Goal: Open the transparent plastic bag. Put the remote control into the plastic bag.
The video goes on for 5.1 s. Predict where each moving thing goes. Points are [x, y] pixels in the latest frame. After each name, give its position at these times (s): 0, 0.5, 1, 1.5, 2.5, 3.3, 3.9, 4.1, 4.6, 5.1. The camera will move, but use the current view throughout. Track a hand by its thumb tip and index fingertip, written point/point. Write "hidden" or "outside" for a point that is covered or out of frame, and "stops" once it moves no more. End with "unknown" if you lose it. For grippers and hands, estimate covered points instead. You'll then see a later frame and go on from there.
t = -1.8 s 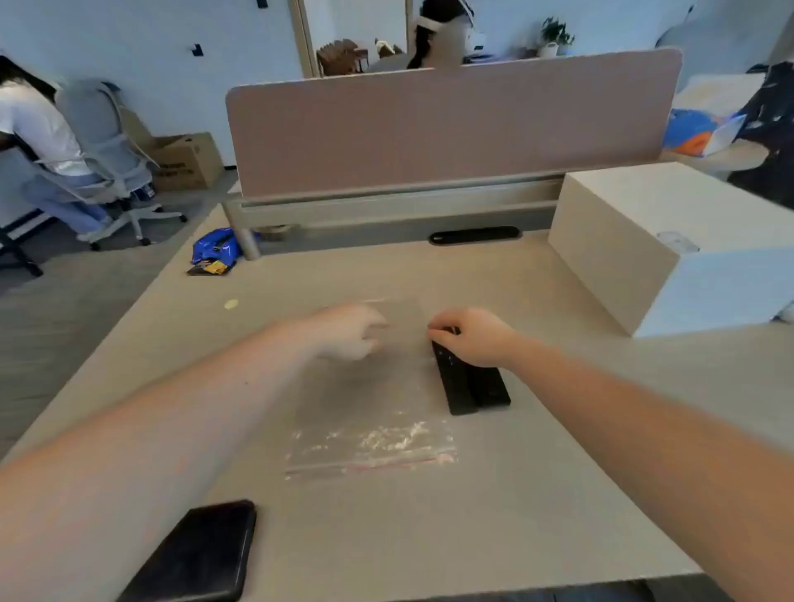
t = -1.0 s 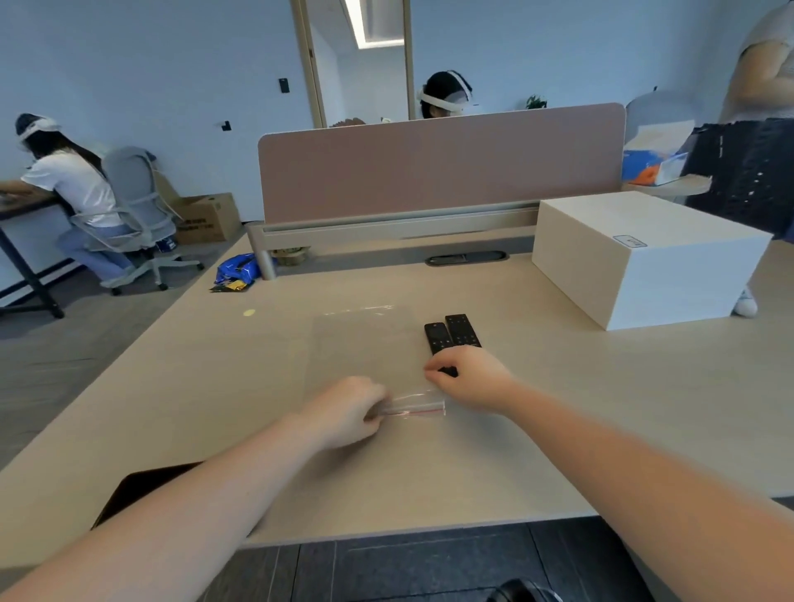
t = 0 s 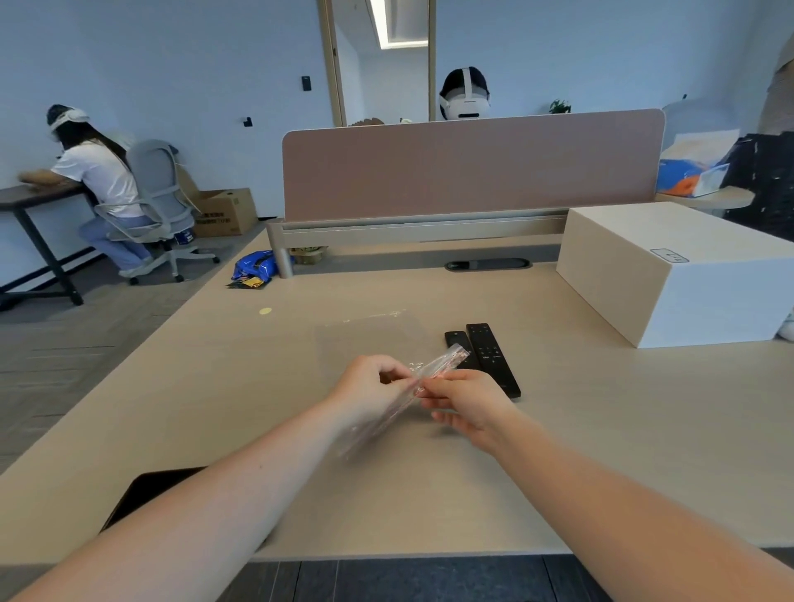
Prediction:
transparent zip plastic bag: [382, 354] [383, 353] [385, 358] [396, 356] [391, 348] [402, 347] [407, 339] [399, 334] [396, 335] [394, 327]
shorter black remote control: [460, 346] [460, 346] [460, 346] [460, 346] [462, 353] [442, 306] [433, 375] [401, 357] [382, 346] [377, 339]
left hand: [420, 381]/[418, 383] [428, 383]/[422, 394] [362, 348]/[360, 353] [367, 364]/[389, 320] [345, 370]/[346, 324] [380, 365]/[380, 378] [402, 362]/[398, 377] [406, 371]/[402, 385] [392, 373]/[392, 386] [388, 377]/[384, 393]
right hand: [421, 385]/[419, 386] [420, 374]/[432, 385] [436, 387]/[451, 397] [456, 386]/[461, 396] [453, 384]/[469, 377] [462, 335]/[460, 318] [455, 394]/[453, 403] [428, 378]/[428, 389] [410, 383]/[413, 390] [421, 370]/[408, 364]

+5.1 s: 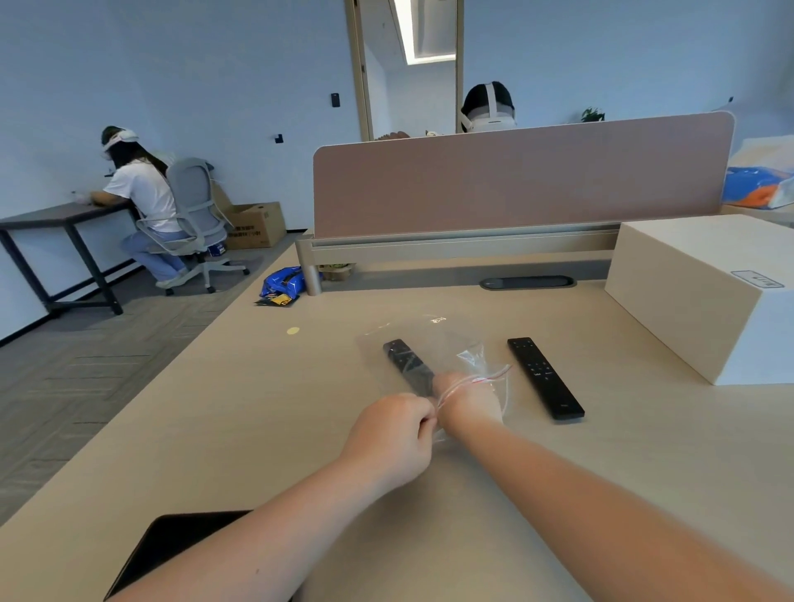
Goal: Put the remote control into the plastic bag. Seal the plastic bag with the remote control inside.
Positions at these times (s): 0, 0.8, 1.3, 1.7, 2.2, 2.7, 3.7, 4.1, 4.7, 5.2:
transparent zip plastic bag: [434, 360] [442, 374] [449, 379] [449, 376] [454, 370] [433, 362] [433, 368] [445, 379] [446, 375] [449, 372]
longer black remote control: [545, 377] [545, 377] [564, 380] [555, 372] [519, 422] [445, 361] [426, 351] [431, 355] stops
left hand: [427, 417]/[423, 436] [428, 409]/[427, 420] [431, 402]/[427, 412] [415, 392]/[419, 402] [427, 387]/[428, 398] [405, 376]/[406, 384] [414, 389]/[414, 400] [430, 430]/[423, 420] [385, 429]/[370, 442] [400, 421]/[382, 438]
right hand: [460, 404]/[445, 396] [480, 404]/[483, 421] [563, 404]/[568, 396] [572, 389]/[567, 364] [524, 419]/[522, 422] [452, 397]/[461, 402] [462, 382]/[458, 396] [517, 365]/[525, 364] [541, 396]/[547, 398] [441, 436]/[427, 409]

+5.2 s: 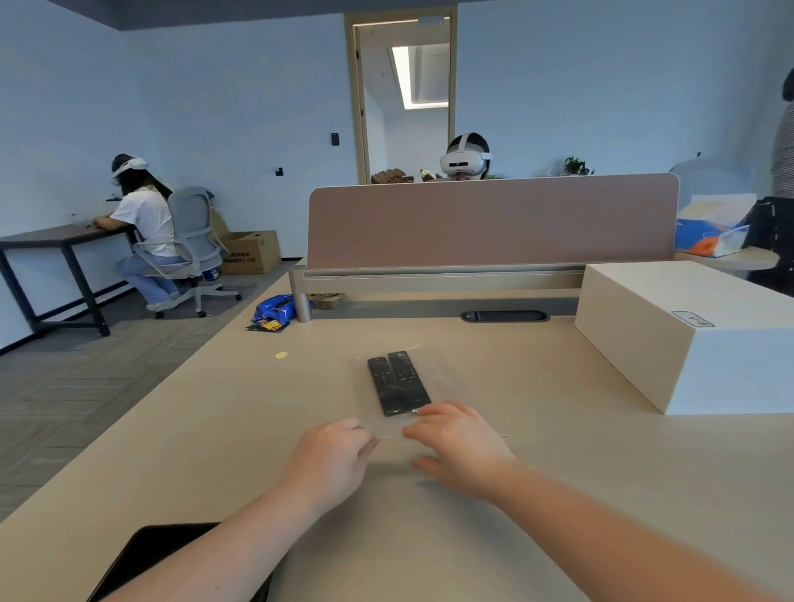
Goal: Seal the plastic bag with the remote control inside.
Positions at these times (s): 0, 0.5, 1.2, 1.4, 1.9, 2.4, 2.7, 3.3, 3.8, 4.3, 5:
transparent zip plastic bag: [422, 395] [415, 394] [418, 398] [418, 398] [418, 399] [416, 401] [417, 402] [423, 404] [426, 407] [427, 417] [429, 419]
left hand: [375, 439]/[358, 455] [371, 441]/[365, 452] [377, 445]/[373, 450] [376, 449]/[373, 456] [371, 458]/[369, 462] [378, 442]/[379, 448] [377, 450]/[364, 460] [378, 443]/[371, 449] [378, 447]/[372, 454] [371, 431]/[355, 446] [375, 384]/[378, 382]
right hand: [412, 454]/[401, 429] [404, 447]/[412, 454] [397, 454]/[409, 463] [398, 453]/[408, 468] [409, 462]/[412, 471] [452, 465]/[443, 465] [478, 465]/[476, 466] [524, 444]/[503, 432] [535, 450]/[505, 429] [529, 432]/[511, 417] [472, 381]/[471, 373]

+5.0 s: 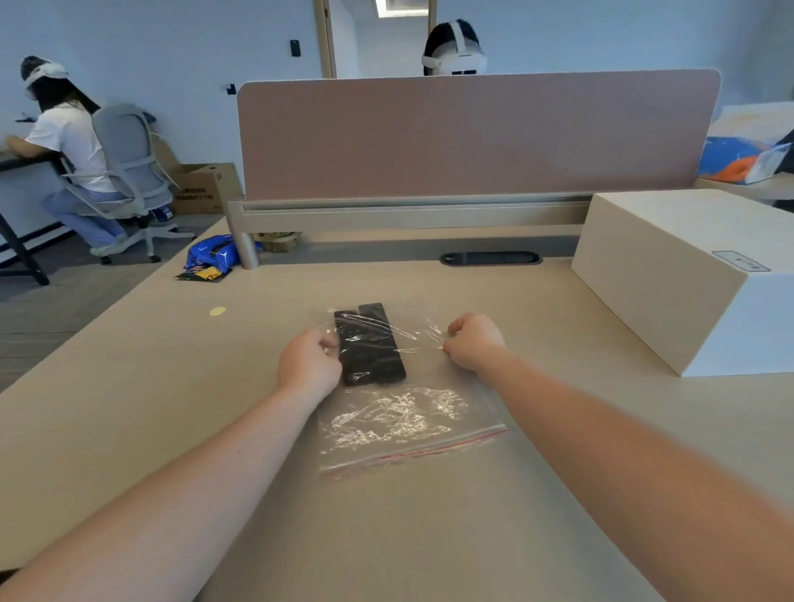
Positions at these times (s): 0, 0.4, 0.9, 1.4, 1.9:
transparent zip plastic bag: [399, 387] [469, 353] [539, 319] stops
shorter black remote control: [355, 348] [424, 324] [503, 293] [509, 293] [512, 292]
longer black remote control: [382, 341] [451, 320] [527, 292] [534, 292] [535, 291]
left hand: [333, 347]/[336, 343] [404, 322]/[412, 323] [478, 289]/[485, 286] [486, 294]/[481, 288] [481, 311]/[474, 314]
right hand: [453, 340]/[452, 329] [531, 320]/[523, 299] [608, 292]/[596, 281] [608, 304]/[596, 296] [608, 312]/[601, 312]

